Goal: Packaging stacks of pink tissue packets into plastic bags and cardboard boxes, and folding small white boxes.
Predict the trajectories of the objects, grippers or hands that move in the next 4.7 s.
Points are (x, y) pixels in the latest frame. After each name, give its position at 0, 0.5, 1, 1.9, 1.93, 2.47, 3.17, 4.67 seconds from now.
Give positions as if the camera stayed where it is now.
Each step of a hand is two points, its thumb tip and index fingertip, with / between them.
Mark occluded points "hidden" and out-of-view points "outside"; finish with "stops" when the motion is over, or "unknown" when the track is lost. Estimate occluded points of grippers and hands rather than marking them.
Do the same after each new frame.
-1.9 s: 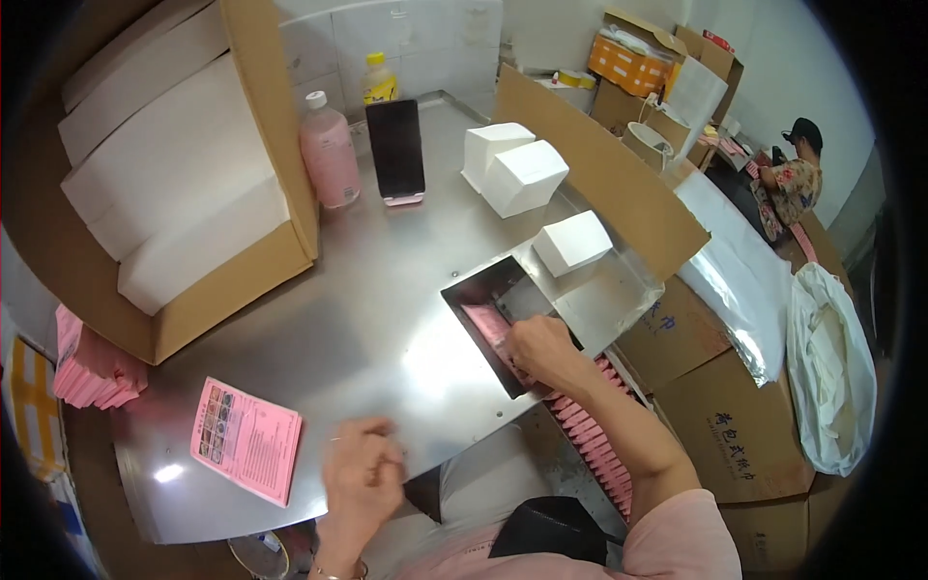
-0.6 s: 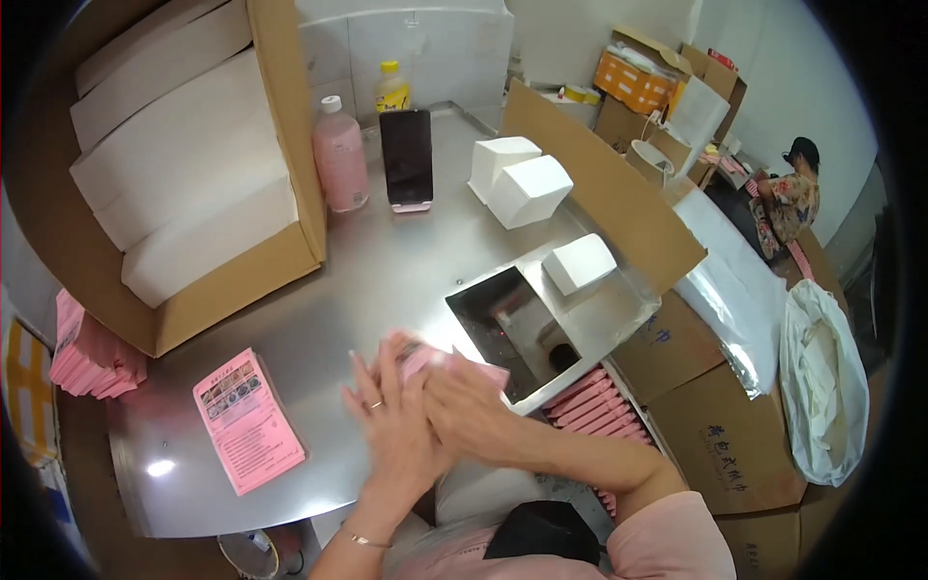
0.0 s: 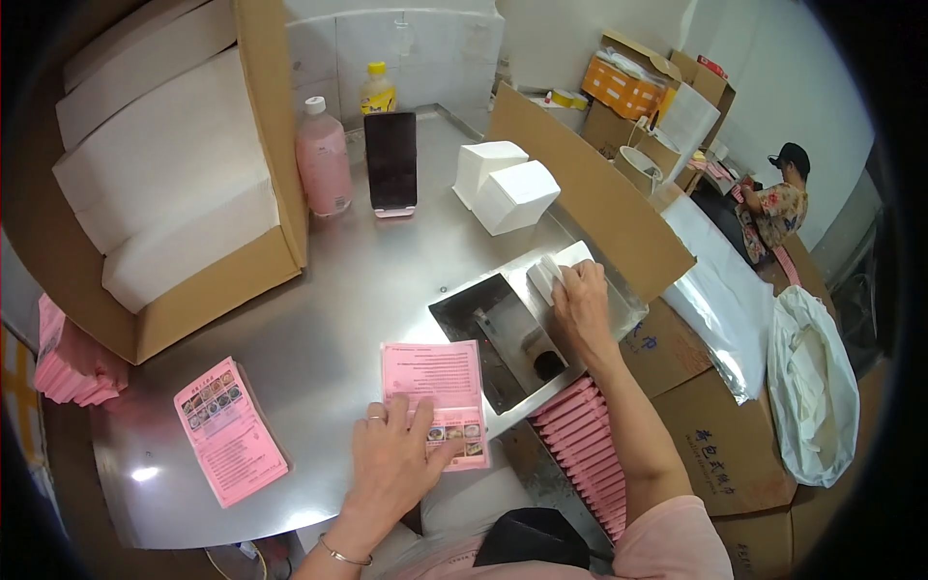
pink printed tissue wrapper: (434, 403) (431, 375) (521, 342) hidden hidden hidden hidden hidden
pink printed tissue wrapper: (231, 431) (231, 431) (228, 426) (409, 413) (414, 413) (432, 401) (470, 348) hidden
pink printed tissue wrapper: hidden hidden hidden (239, 435) (239, 435) (239, 435) (239, 435) (399, 400)
folded white tissues: hidden hidden (553, 264) (415, 395) (409, 395) hidden hidden hidden
left hand: (450, 444)/(423, 412) (443, 443)/(434, 382) (227, 452)/(223, 439) (447, 444)/(424, 392) (443, 447)/(422, 398) (442, 433)/(410, 406) (397, 456)/(384, 397) (422, 436)/(394, 394)
right hand: (559, 284)/(560, 272) (430, 396)/(427, 372) (546, 286)/(554, 267) (452, 404)/(446, 385) (476, 374)/(473, 352) (554, 290)/(556, 283) (470, 344)/(468, 338) (489, 352)/(496, 325)

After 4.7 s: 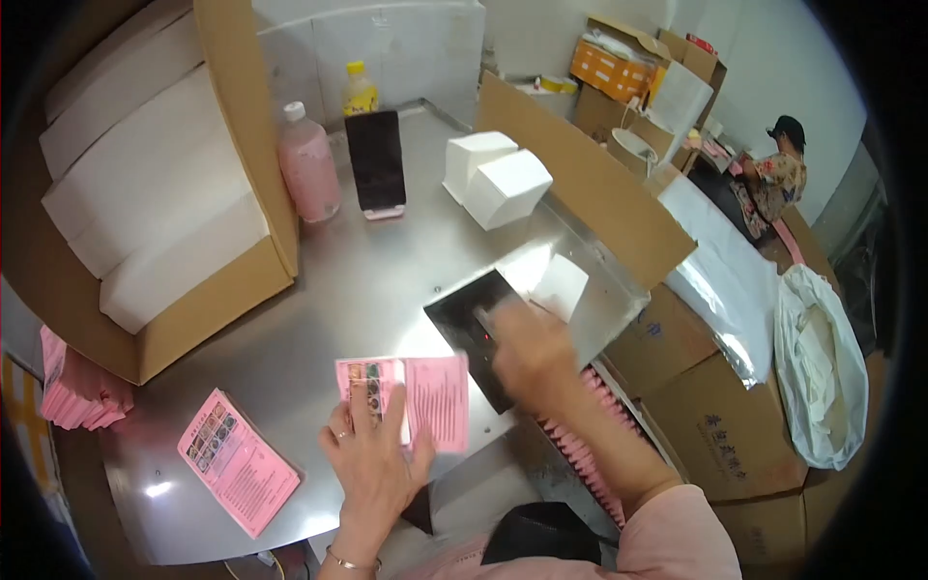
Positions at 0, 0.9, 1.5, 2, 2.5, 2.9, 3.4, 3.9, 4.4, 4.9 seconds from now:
pink printed tissue wrapper: (403, 403) (437, 401) (434, 402) (421, 394) (487, 354) (487, 354) hidden hidden hidden hidden
pink printed tissue wrapper: (238, 463) (238, 463) (238, 463) (238, 463) (238, 463) (249, 463) (242, 452) (364, 398) (434, 401) (401, 385)
tall white tissue stack: (476, 162) (476, 162) (476, 162) (476, 162) (476, 162) (487, 180) (536, 226) (544, 213) stops
white tissue stack: (509, 188) (509, 188) (509, 188) (509, 188) (509, 188) (514, 206) (562, 260) (567, 254) stops
folded white tissues: hidden (512, 168) (515, 170) (436, 394) hidden hidden hidden hidden hidden hidden
left hand: (429, 437)/(398, 397) (452, 427)/(421, 406) (448, 426)/(421, 410) (442, 446)/(412, 384) (343, 459)/(326, 430) (236, 485)/(227, 472) (235, 476)/(231, 467) (369, 439)/(375, 419) (427, 431)/(428, 417) (450, 429)/(404, 378)
right hand: (493, 349)/(499, 321) (501, 191)/(507, 182) (510, 187)/(511, 184) (432, 421)/(421, 395) (499, 305)/(494, 297) (466, 145)/(484, 150) (526, 186)/(541, 197) (564, 255)/(572, 244) (571, 255)/(569, 228) (440, 406)/(425, 394)

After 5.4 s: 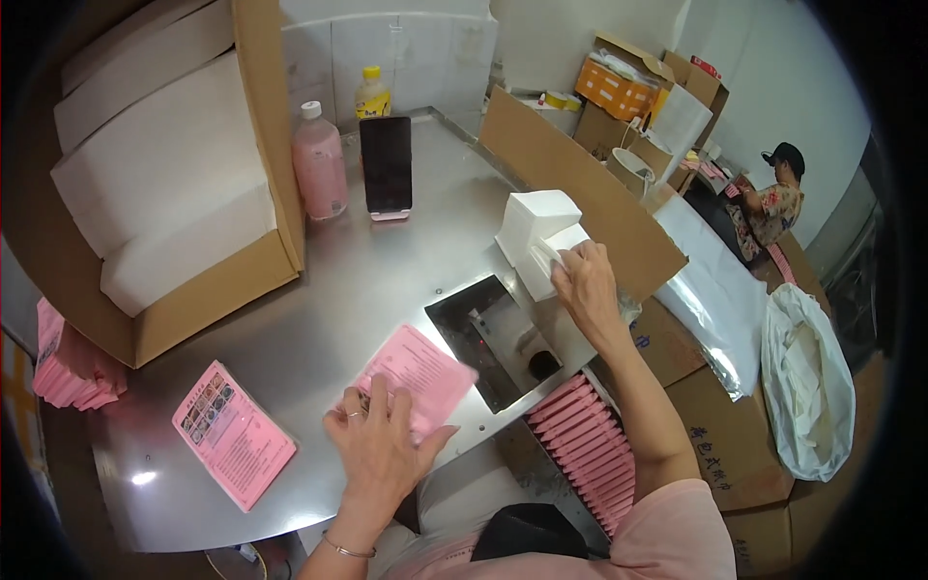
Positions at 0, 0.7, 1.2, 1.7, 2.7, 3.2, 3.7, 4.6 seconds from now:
pink printed tissue wrapper: (406, 389) (437, 399) (438, 399) (429, 391) (519, 343) hidden hidden hidden
pink printed tissue wrapper: (233, 435) (233, 435) (233, 435) (232, 433) (229, 429) (435, 394) (419, 387) (436, 390)
folded white tissues: (560, 246) (568, 250) (565, 248) (436, 430) hidden hidden hidden hidden
folded white tissues: hidden hidden hidden hidden (567, 246) (425, 438) (419, 398) hidden
folded white tissues: hidden hidden hidden hidden hidden hidden (562, 252) (449, 399)
left hand: (434, 423)/(403, 397) (435, 441)/(434, 402) (437, 441)/(431, 402) (425, 450)/(412, 393) (226, 455)/(222, 441) (429, 450)/(408, 401) (436, 422)/(411, 378) (445, 445)/(425, 378)
right hand: (559, 267)/(558, 256) (554, 278)/(562, 252) (559, 265)/(564, 266) (452, 474)/(420, 453) (557, 268)/(563, 269) (443, 477)/(424, 458) (555, 272)/(568, 250) (444, 417)/(431, 396)

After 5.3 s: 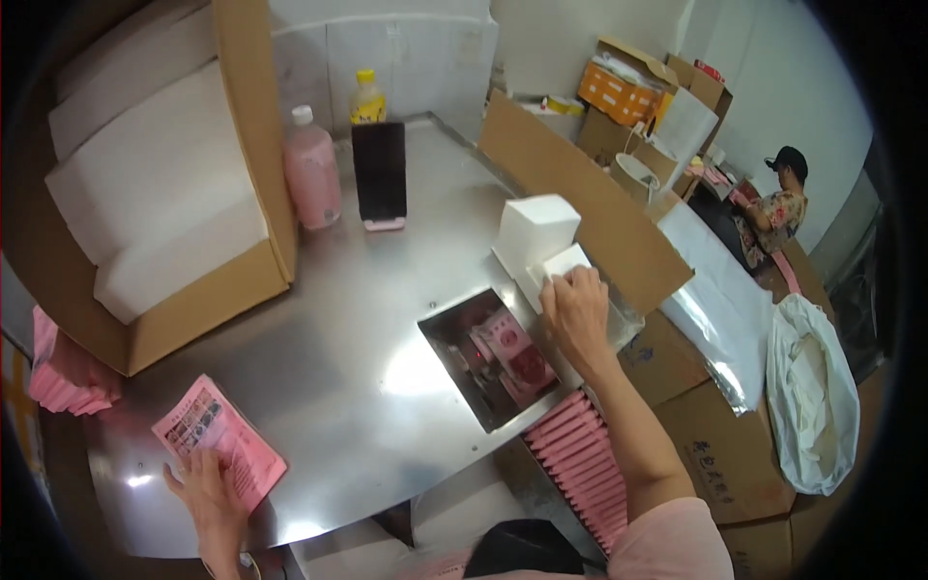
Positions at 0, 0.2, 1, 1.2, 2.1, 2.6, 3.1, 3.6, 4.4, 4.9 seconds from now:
pink printed tissue wrapper: (219, 442) (297, 405) (395, 389) (388, 403) (409, 370) (507, 350) hidden hidden hidden hidden
pink printed tissue wrapper: hidden (223, 452) (223, 452) (223, 452) (223, 452) (223, 444) (433, 417) (393, 407) (413, 408) (479, 366)
folded white tissues: (561, 267) (555, 262) (392, 395) hidden hidden hidden hidden hidden hidden hidden
folded white tissues: hidden hidden hidden hidden hidden (551, 267) (471, 327) (383, 417) hidden hidden
left hand: (220, 468)/(215, 457) (332, 451)/(329, 436) (420, 429)/(394, 394) (420, 432)/(383, 397) (423, 447)/(409, 381) (216, 483)/(210, 473) (426, 460)/(423, 422) (417, 454)/(389, 415) (411, 464)/(392, 407) (296, 480)/(283, 454)
right hand: (546, 288)/(553, 284) (555, 286)/(554, 270) (541, 287)/(553, 264) (544, 286)/(551, 284) (414, 386)/(408, 371) (540, 296)/(551, 281) (495, 358)/(476, 328) (475, 354)/(474, 336) (430, 484)/(408, 464) (494, 347)/(499, 342)

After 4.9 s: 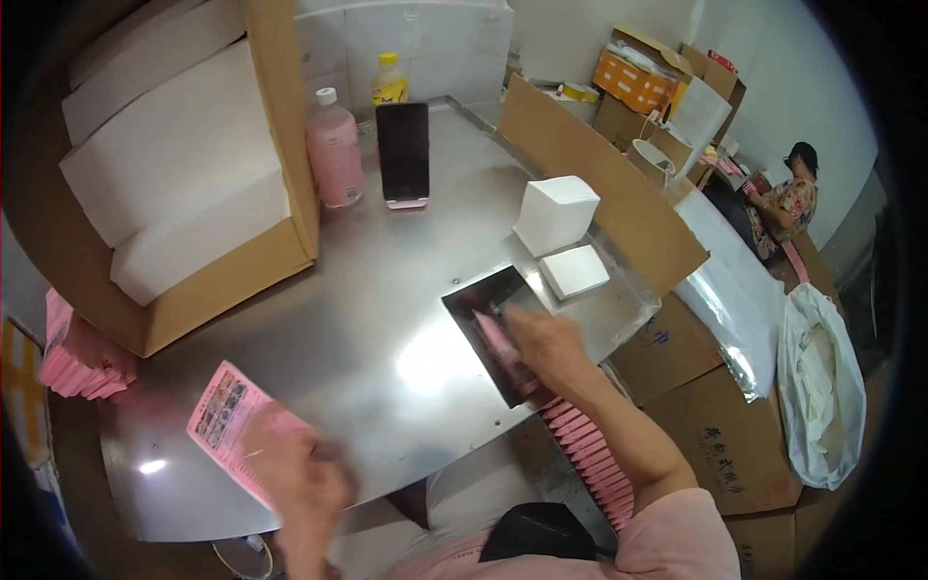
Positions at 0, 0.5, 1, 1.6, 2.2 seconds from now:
pink printed tissue wrapper: (503, 349) (544, 345) hidden hidden hidden
pink printed tissue wrapper: (251, 432) (386, 398) (436, 371) (448, 404) (491, 334)
white tissue stack: (574, 271) (574, 271) (574, 271) (526, 316) hidden
left hand: (319, 459)/(308, 432) (404, 440)/(401, 411) (454, 415)/(417, 363) (451, 443)/(431, 413) (420, 470)/(411, 416)
right hand: (519, 330)/(524, 325) (579, 275)/(584, 260) (415, 408)/(405, 390) (544, 338)/(533, 308) (492, 339)/(488, 337)

